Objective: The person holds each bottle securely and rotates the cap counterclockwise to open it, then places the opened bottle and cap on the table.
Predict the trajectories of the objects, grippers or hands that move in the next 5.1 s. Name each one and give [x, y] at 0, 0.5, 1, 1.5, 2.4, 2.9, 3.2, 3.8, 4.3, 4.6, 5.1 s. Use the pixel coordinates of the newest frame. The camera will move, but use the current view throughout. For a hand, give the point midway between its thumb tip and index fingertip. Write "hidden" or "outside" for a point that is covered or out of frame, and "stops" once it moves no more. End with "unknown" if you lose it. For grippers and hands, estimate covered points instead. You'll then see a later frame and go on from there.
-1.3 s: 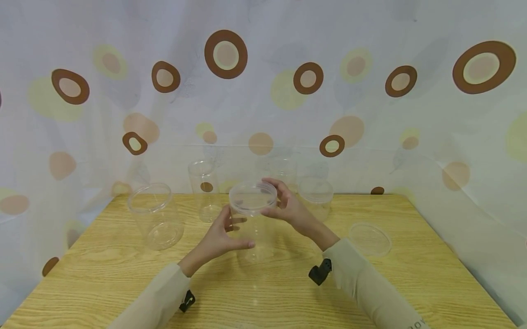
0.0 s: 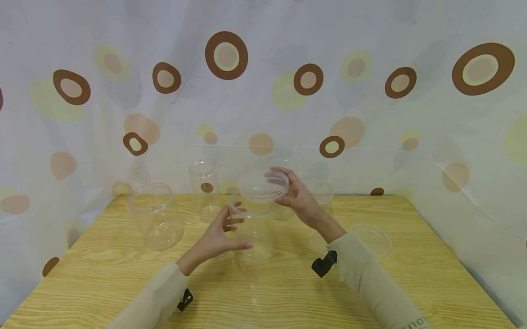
wide clear plastic jar: [253, 227] [243, 211] [242, 200] [244, 196] stops
wide clear plastic lid: [263, 186] [282, 182] [290, 203] [294, 217] [290, 234] [287, 239] [289, 243] stops
left hand: [254, 220] [246, 211] [245, 198] [247, 195] [248, 196] [249, 196] [249, 197] [248, 195] [246, 190] [246, 186] [258, 179]
right hand: [279, 181] [295, 179] [300, 195] [295, 210] [291, 228] [285, 235] [285, 239] [286, 242] [288, 229] [290, 212] [297, 184]

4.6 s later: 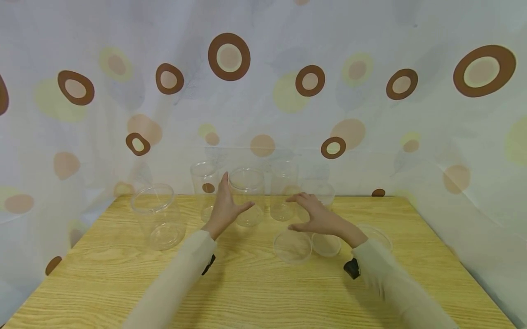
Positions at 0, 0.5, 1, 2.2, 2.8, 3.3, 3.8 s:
left hand: [247, 186] [259, 179] [282, 184] [285, 193] [285, 191] [288, 191] [290, 193]
right hand: [292, 212] [299, 185] [303, 166] [296, 165] [295, 166] [298, 167] [302, 169]

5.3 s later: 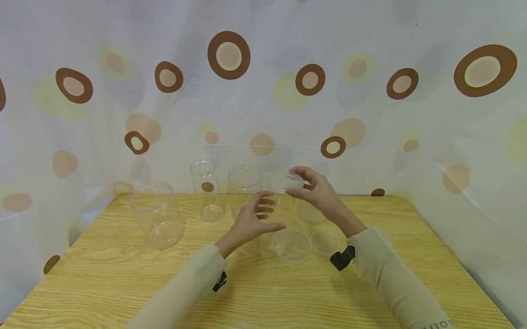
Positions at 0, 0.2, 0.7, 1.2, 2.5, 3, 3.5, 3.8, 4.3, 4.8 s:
tall narrow clear plastic jar: [283, 216] [282, 217] [277, 219] [272, 218] [269, 218] stops
small clear plastic lid: [287, 182] [285, 183] [280, 184] [274, 182] [271, 182] stops
left hand: [285, 207] [283, 208] [280, 210] [274, 206] stops
right hand: [293, 180] [291, 181] [287, 181] [287, 179] [282, 179] stops

